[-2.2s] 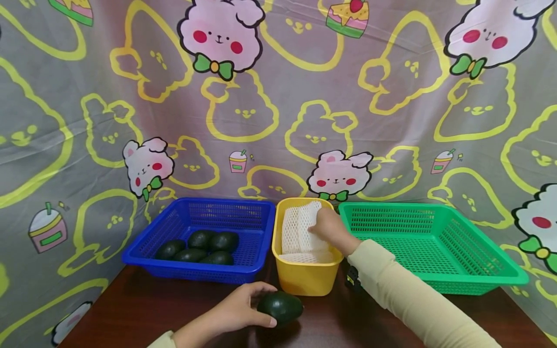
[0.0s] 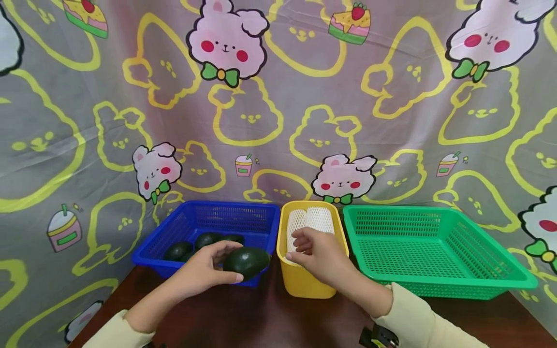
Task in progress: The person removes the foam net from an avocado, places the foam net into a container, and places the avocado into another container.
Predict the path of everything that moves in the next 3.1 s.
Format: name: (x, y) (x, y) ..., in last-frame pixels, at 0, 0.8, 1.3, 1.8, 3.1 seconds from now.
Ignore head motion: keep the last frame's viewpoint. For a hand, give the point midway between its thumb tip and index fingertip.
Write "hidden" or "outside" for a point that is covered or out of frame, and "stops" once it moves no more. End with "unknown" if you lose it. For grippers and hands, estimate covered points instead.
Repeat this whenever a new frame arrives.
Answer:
dark green avocado: (246, 262) (242, 237) (250, 238) (252, 243) (254, 252)
left hand: (242, 261) (241, 240) (249, 240) (251, 245) (252, 252)
right hand: (288, 248) (259, 292) (257, 286) (257, 275) (257, 274)

